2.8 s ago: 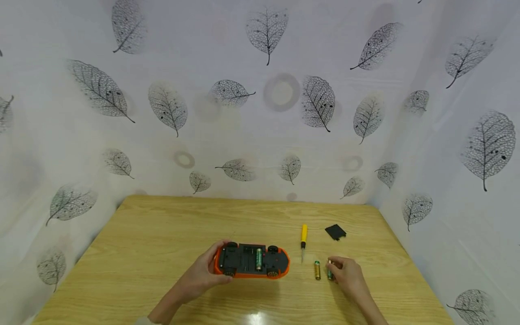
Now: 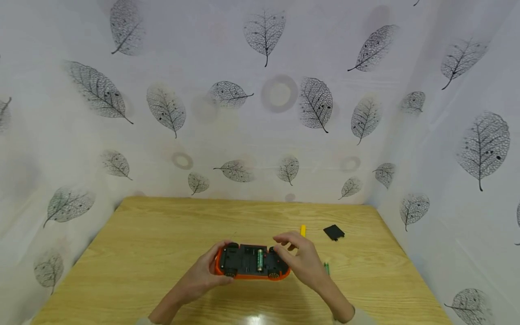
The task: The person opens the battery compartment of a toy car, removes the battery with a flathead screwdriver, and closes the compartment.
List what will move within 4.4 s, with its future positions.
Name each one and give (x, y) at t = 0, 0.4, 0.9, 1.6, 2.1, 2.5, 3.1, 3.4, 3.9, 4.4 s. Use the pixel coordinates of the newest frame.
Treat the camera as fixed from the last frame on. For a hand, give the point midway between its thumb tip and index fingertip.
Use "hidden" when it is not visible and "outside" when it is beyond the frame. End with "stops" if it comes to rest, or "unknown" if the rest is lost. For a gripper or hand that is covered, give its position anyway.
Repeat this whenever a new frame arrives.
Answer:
green AA battery: (260, 260) (259, 260) (259, 260) (261, 260) (260, 259) (265, 253) (318, 241) (337, 245) (350, 256) (345, 269)
right hand: (273, 244) (260, 250) (259, 255) (260, 255) (256, 257) (266, 248) (319, 235) (337, 237) (350, 248) (344, 261)

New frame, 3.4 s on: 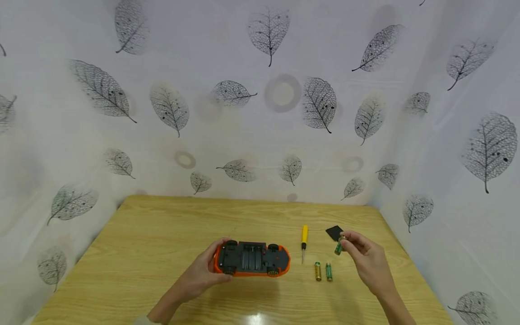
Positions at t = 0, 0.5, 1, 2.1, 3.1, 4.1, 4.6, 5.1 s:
green AA battery: (340, 246) (353, 257) (347, 270) (341, 273) stops
right hand: (340, 238) (352, 249) (346, 262) (339, 265) (339, 264) (349, 237) (344, 234) (340, 235)

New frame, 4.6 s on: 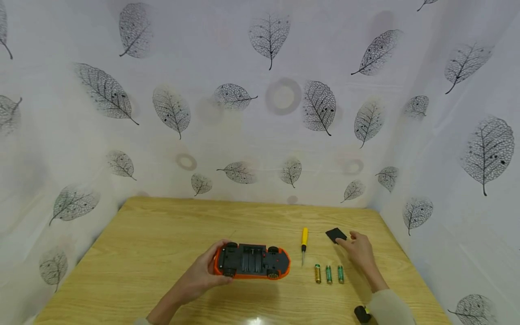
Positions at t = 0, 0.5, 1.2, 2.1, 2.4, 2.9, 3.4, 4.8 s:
black battery compartment cover: (336, 236) (336, 235) (336, 234) (340, 233) (343, 228) (339, 226) (332, 227) (289, 247)
right hand: (343, 236) (340, 237) (338, 238) (341, 235) (345, 231) (340, 228) (333, 228) (291, 249)

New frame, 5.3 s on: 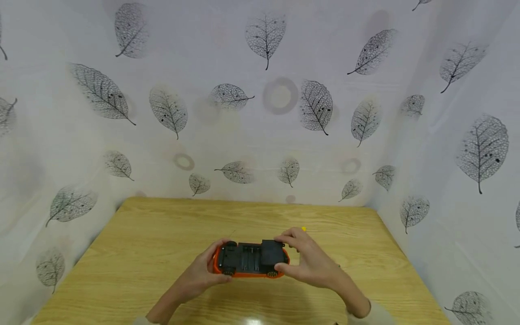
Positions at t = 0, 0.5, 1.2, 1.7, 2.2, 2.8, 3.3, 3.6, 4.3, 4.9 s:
black battery compartment cover: (272, 253) (263, 256) (255, 259) (254, 258) (252, 257) stops
right hand: (273, 254) (263, 256) (255, 260) (255, 259) (254, 260) (252, 258) (253, 254) (257, 254) stops

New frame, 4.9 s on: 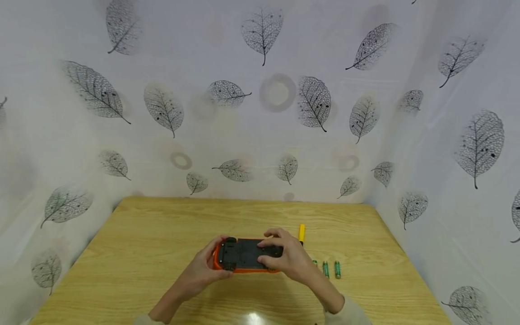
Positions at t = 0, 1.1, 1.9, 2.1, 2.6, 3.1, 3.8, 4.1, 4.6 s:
left hand: (232, 254) (230, 254) (230, 256) (230, 256) (229, 252) (230, 253) (225, 240) stops
right hand: (257, 253) (277, 246) (276, 256) (275, 258) (275, 256) (276, 255) (274, 255) (272, 257) (277, 243)

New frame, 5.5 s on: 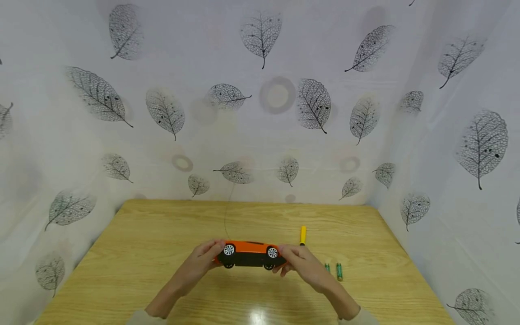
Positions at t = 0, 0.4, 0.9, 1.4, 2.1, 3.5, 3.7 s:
left hand: (229, 245) (230, 246) (227, 245) (227, 246) (228, 247) (231, 254) (231, 255)

